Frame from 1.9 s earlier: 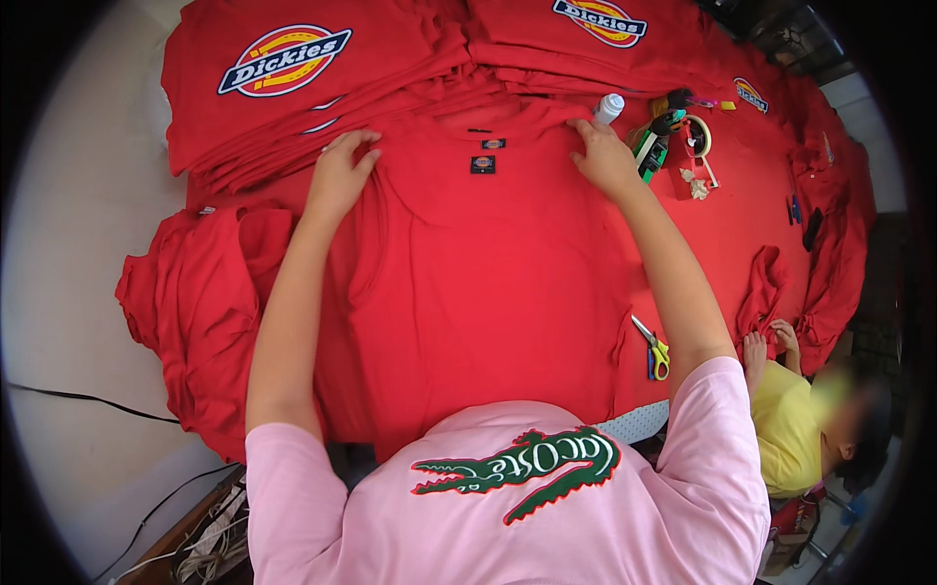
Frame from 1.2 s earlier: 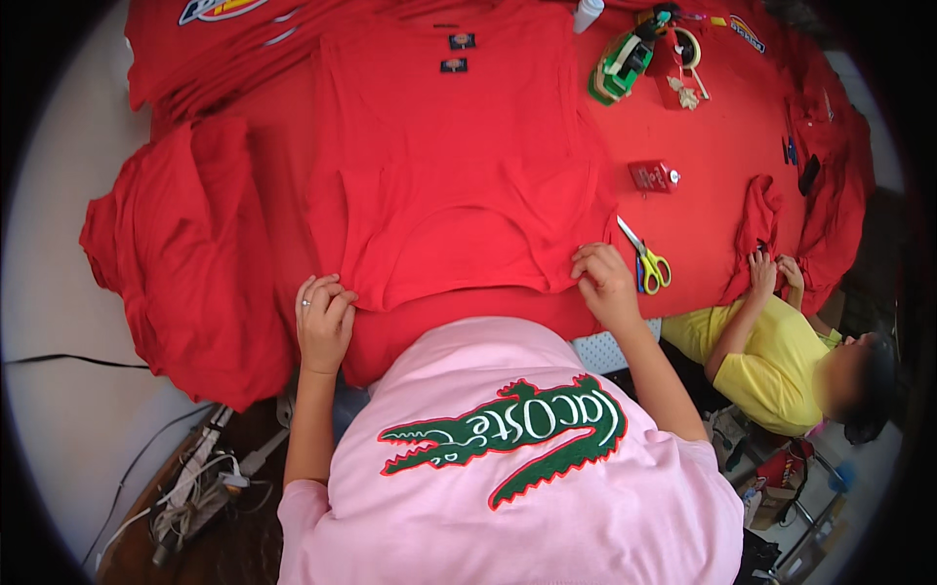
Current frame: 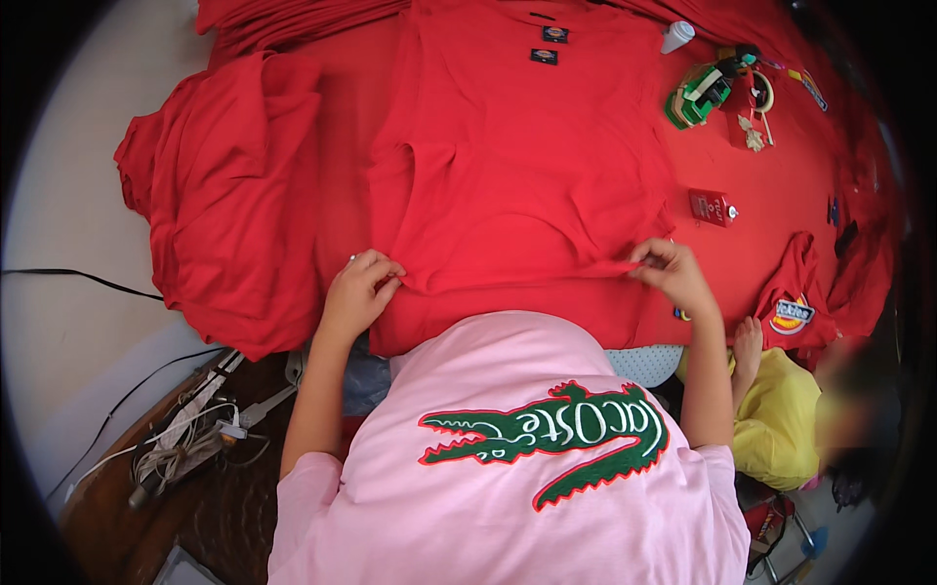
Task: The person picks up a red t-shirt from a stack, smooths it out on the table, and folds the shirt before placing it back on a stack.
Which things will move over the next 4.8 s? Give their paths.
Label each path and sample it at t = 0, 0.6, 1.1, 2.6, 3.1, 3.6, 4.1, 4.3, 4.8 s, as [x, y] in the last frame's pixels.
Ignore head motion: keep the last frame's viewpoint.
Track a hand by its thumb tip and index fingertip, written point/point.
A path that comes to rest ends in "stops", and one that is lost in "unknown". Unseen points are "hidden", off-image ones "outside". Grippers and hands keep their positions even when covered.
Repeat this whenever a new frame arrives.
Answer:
red sleeveless Dickies shirt: [515, 219] [504, 182] [514, 183] [583, 249] [522, 183] [530, 166] [556, 152] [540, 146] [534, 143]
left hand: [393, 278]/[396, 269] [373, 192]/[361, 181] [345, 200]/[344, 206] [335, 90]/[320, 76] [385, 262]/[365, 233] [389, 247]/[393, 226] [408, 164]/[408, 143] [481, 184]/[484, 152] [492, 194]/[486, 151]
right hand: [636, 274]/[637, 265] [588, 73]/[589, 54] [516, 185]/[522, 134] [712, 135]/[718, 130] [637, 288]/[635, 264] [654, 263]/[650, 253] [663, 192]/[663, 167] [622, 189]/[618, 167] [612, 202]/[614, 187]

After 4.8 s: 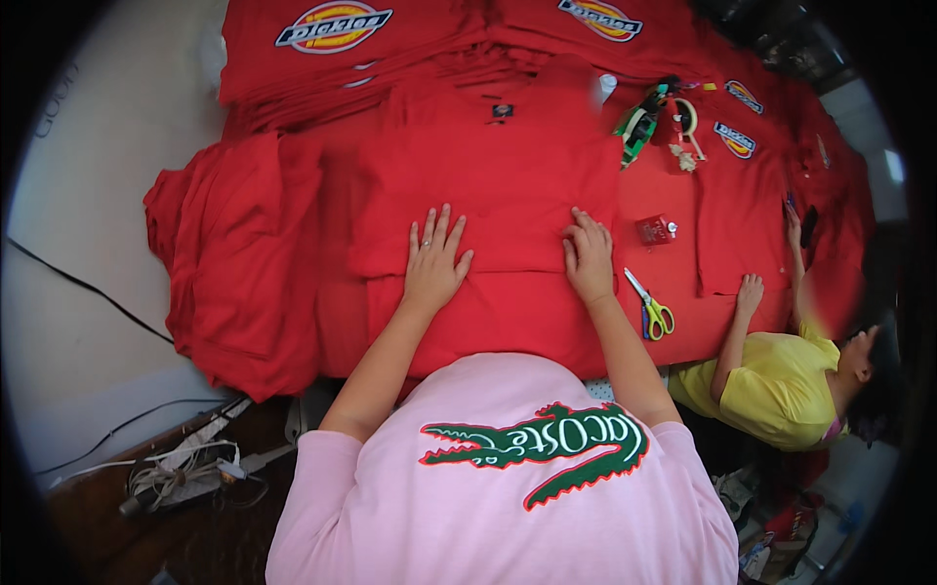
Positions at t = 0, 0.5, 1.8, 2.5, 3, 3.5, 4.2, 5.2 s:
red sleeveless Dickies shirt: [490, 202] [530, 198] [526, 271] [574, 377] [561, 429] [590, 458] [781, 444] [612, 363]
left hand: [465, 254]/[456, 218] [454, 254]/[447, 249] [570, 385]/[569, 345] [527, 364]/[541, 342] [537, 400]/[536, 353] [536, 441]/[552, 402] [199, 514]/[54, 454] [145, 237]/[163, 213]
right hand: [565, 243]/[564, 230] [565, 267]/[567, 266] [578, 258]/[583, 221] [594, 428]/[617, 364] [630, 436]/[586, 428] [704, 442]/[675, 439] unknown

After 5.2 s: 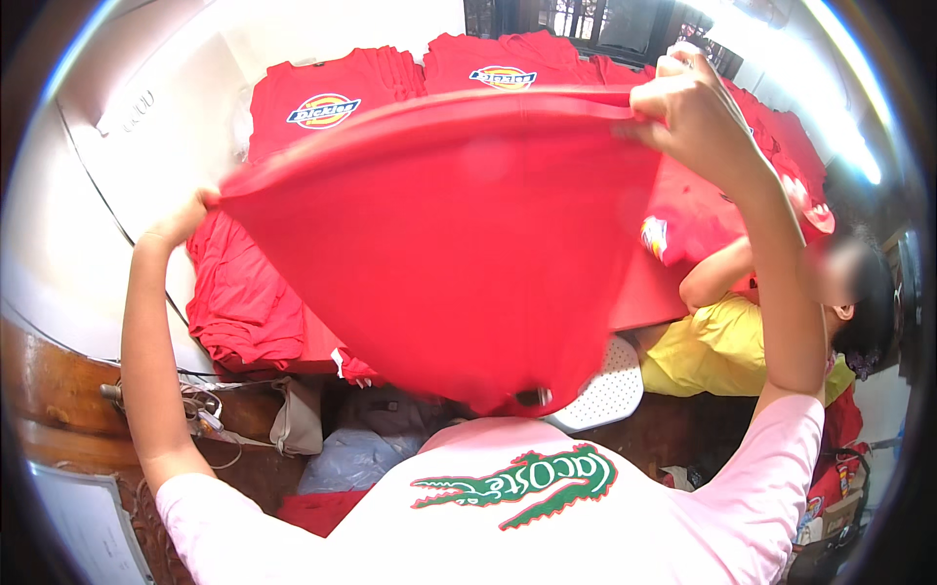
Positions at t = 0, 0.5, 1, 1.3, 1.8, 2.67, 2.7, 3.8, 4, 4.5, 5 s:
red sleeveless Dickies shirt: [454, 241] [421, 192] [449, 249] [438, 239] [437, 250] [434, 236] [435, 237] [424, 254] [310, 290] [451, 257] [436, 248]
left hand: [195, 210]/[207, 201] [274, 301]/[273, 291] [363, 381]/[354, 385] [397, 285]/[396, 264] [392, 262]/[378, 238] [384, 222]/[381, 201] [381, 223]/[377, 202] [359, 261]/[371, 260] [307, 232]/[319, 226] [409, 235]/[397, 212] [380, 264]/[368, 242]
right hand: [654, 107]/[663, 114] [594, 263]/[598, 238] [577, 337]/[575, 325] [456, 275]/[450, 242] [475, 249]/[495, 215] [446, 220]/[456, 191] [449, 224]/[459, 194] [346, 317]/[340, 290] [376, 357]/[334, 308] [553, 324]/[551, 302] [398, 289]/[394, 255]

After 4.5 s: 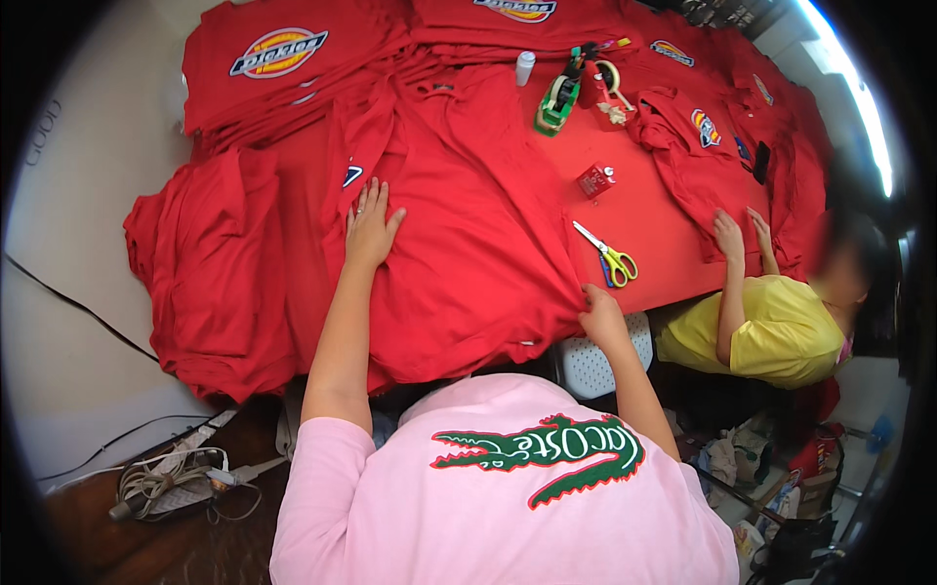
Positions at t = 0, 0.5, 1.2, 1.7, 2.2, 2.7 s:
red sleeveless Dickies shirt: [461, 234] [441, 224] [439, 234] [442, 222] [442, 242] [441, 228]
left hand: [402, 206]/[384, 178] [369, 247]/[350, 220] [358, 273]/[339, 260] [316, 194]/[310, 186] [395, 316]/[364, 274] [405, 295]/[403, 275]
right hand: [584, 311]/[580, 283] [400, 282]/[389, 240] [522, 208]/[532, 189] [552, 123]/[554, 117] [523, 294]/[537, 250] [436, 307]/[428, 263]

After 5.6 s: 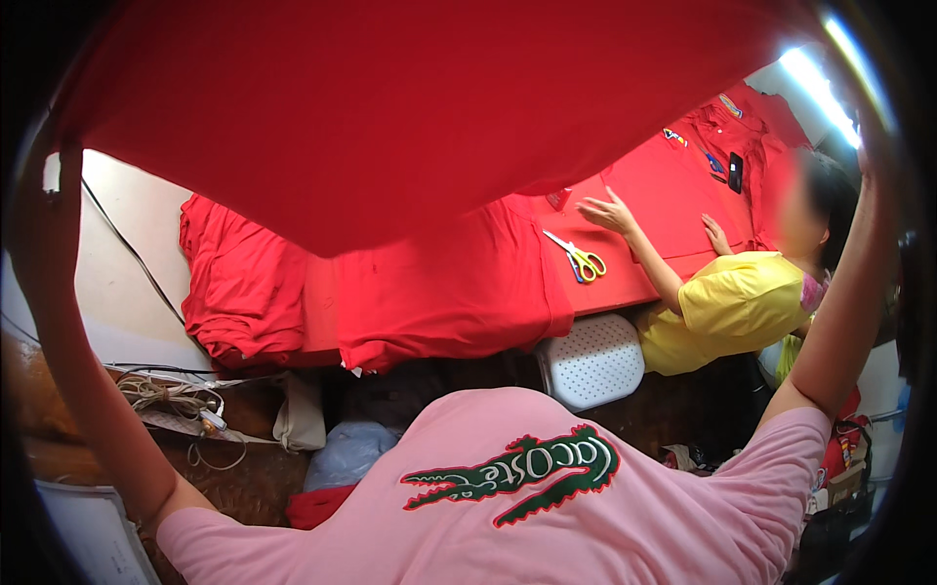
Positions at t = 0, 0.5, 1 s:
red sleeveless Dickies shirt: hidden [407, 135] [389, 50]

